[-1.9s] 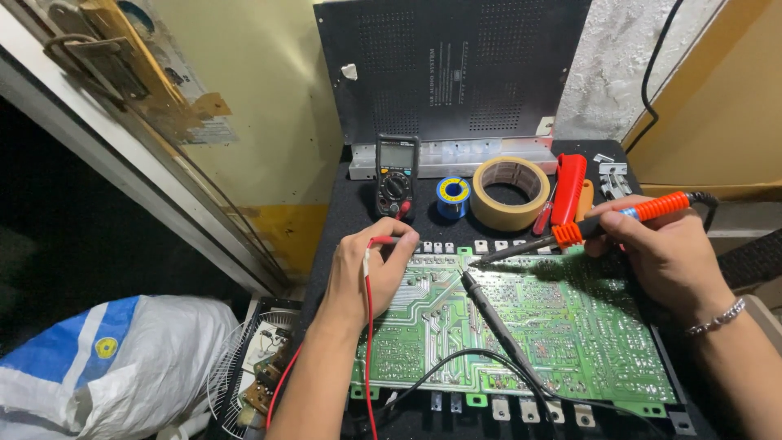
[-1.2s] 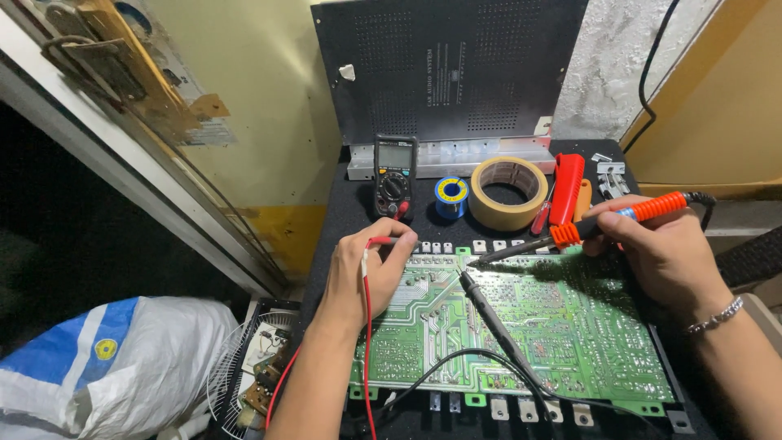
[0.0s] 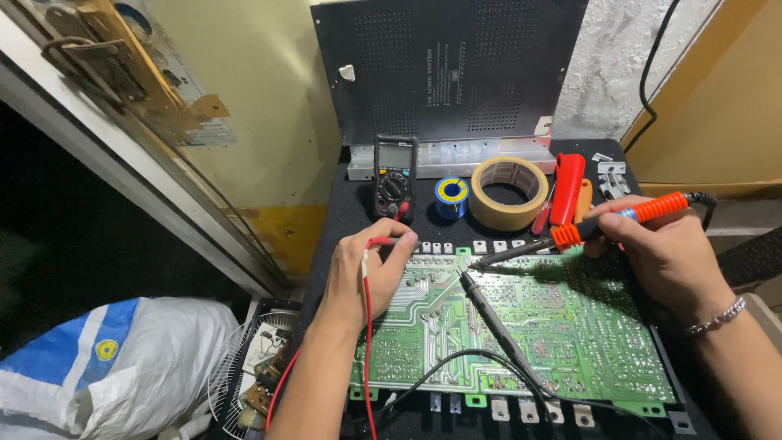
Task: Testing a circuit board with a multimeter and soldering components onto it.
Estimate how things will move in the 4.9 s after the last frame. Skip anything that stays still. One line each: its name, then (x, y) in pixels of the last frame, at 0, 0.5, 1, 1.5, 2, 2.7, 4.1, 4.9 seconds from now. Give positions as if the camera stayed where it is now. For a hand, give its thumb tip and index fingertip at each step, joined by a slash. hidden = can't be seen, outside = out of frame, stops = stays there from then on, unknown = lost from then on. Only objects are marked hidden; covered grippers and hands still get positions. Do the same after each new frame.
red multimeter probe: (387, 241) (387, 240) (386, 241) (409, 265) (426, 291) (408, 270) stops
left hand: (412, 237)/(411, 245) (412, 237)/(411, 245) (411, 237)/(412, 244) (433, 258)/(443, 242) (446, 280)/(446, 278) (429, 254)/(428, 254) stops

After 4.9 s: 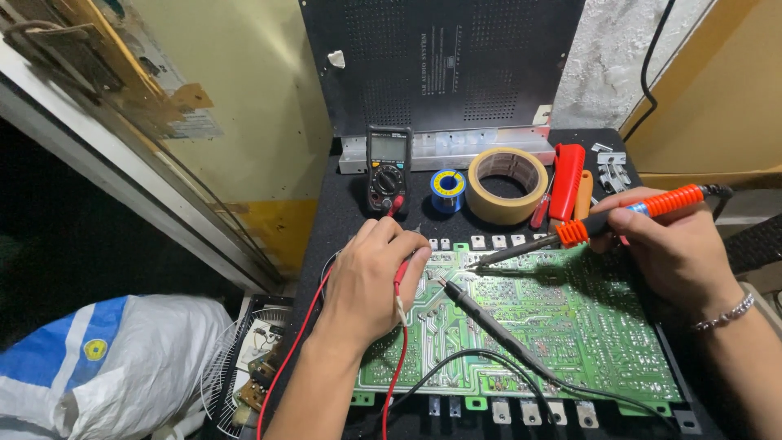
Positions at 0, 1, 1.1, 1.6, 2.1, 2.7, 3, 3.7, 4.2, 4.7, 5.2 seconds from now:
orange and black soldering iron: (596, 224) (595, 218) (595, 218) (606, 210) (719, 152) (745, 178) (752, 162) (608, 221) (707, 184) (781, 203) (727, 223)
red multimeter probe: (403, 266) (404, 266) (403, 266) (403, 260) (438, 278) (442, 271) stops
blue solder wire spool: (448, 191) (448, 191) (448, 191) (448, 191) (448, 191) (452, 191) (485, 196) (554, 275) (481, 270) (557, 343) (549, 333)
left hand: (425, 252)/(425, 252) (425, 251)/(425, 252) (425, 251)/(425, 252) (424, 249)/(423, 246) (394, 253)/(428, 231) (448, 191)/(439, 165) (484, 219)/(476, 173) (579, 284)/(551, 237) (495, 275)/(489, 253) (551, 342)/(553, 320) (543, 332)/(548, 311)
right hand: (613, 216)/(599, 211) (611, 207)/(600, 206) (611, 207)/(599, 206) (626, 205)/(611, 199) (755, 134)/(737, 138) (766, 176)/(754, 155) (741, 183)/(742, 148) (589, 236)/(600, 213) (750, 182)/(713, 170) outside (729, 181)/(738, 207)

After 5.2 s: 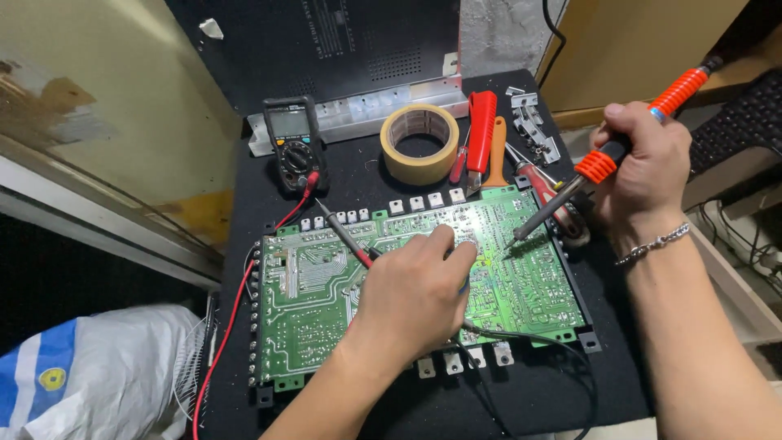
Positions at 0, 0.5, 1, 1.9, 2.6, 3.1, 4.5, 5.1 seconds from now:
orange and black soldering iron: (615, 149) (592, 156) (587, 157) (586, 159) (589, 159) (591, 157) (600, 155) (592, 159)
left hand: (459, 282)/(458, 262) (456, 279)/(460, 264) (450, 275)/(461, 271) (453, 269)/(460, 272) (454, 273)/(463, 274) (447, 272)/(460, 272) (453, 271)/(462, 269) (454, 274)/(465, 275)
right hand: (613, 108)/(623, 133) (588, 116)/(603, 148) (581, 119)/(592, 150) (581, 121)/(594, 151) (581, 120)/(593, 150) (585, 120)/(597, 150) (596, 116)/(615, 147) (584, 121)/(596, 151)

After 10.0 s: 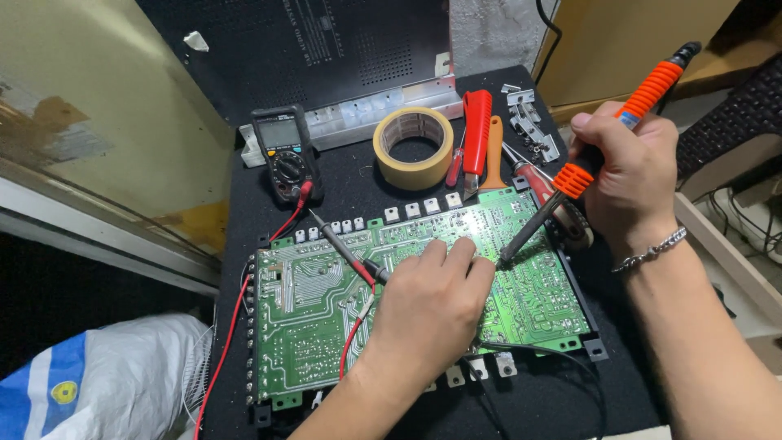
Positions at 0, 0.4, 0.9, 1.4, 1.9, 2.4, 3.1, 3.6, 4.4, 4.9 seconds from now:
orange and black soldering iron: (588, 160) (586, 161) (587, 161) (589, 161) (586, 161) (585, 161) (603, 153) (622, 96) (624, 82) (631, 94)
blue solder wire spool: hidden hidden hidden hidden hidden hidden hidden (441, 268) (427, 261) (426, 261)
left hand: (454, 280)/(466, 287) (455, 278)/(466, 287) (461, 281)/(470, 290) (450, 281)/(463, 286) (449, 283)/(464, 285) (461, 281)/(470, 291) (450, 281)/(460, 281) (429, 244)/(425, 256) (425, 233)/(418, 244) (425, 233)/(416, 246)
right hand: (579, 119)/(592, 152) (576, 120)/(588, 154) (576, 121)/(588, 153) (577, 119)/(591, 153) (577, 121)/(589, 152) (576, 121)/(587, 152) (599, 111)/(616, 144) (664, 76)/(623, 86) (635, 84)/(637, 66) (657, 74)/(633, 87)

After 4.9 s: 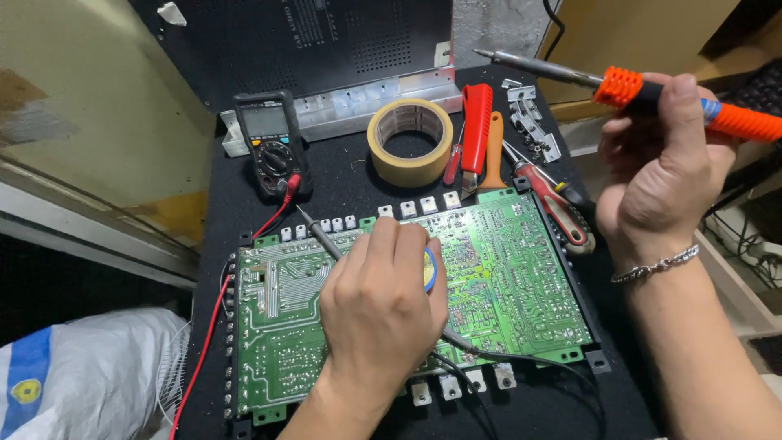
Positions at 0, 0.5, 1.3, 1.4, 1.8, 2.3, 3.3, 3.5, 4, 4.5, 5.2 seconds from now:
orange and black soldering iron: (650, 97) (647, 105) (604, 160) (598, 163) (587, 168) (580, 171) (578, 172) (579, 173) stops
blue solder wire spool: (428, 270) (427, 269) (470, 278) (470, 281) (473, 282) (473, 283) (476, 285) stops
left hand: (426, 239)/(417, 253) (423, 250)/(418, 252) (454, 299)/(464, 299) (456, 297)/(465, 302) (461, 298)/(470, 304) (465, 298)/(470, 305) (468, 298)/(472, 308) (469, 299)/(473, 309) (469, 296)/(473, 306) (478, 296)/(476, 309) (481, 294)/(478, 305)
right hand: (682, 76)/(651, 89) (686, 78)/(656, 100) (599, 126)/(600, 143) (591, 128)/(593, 146) (577, 133)/(579, 156) (568, 136)/(573, 157) (563, 139)/(573, 162) stops

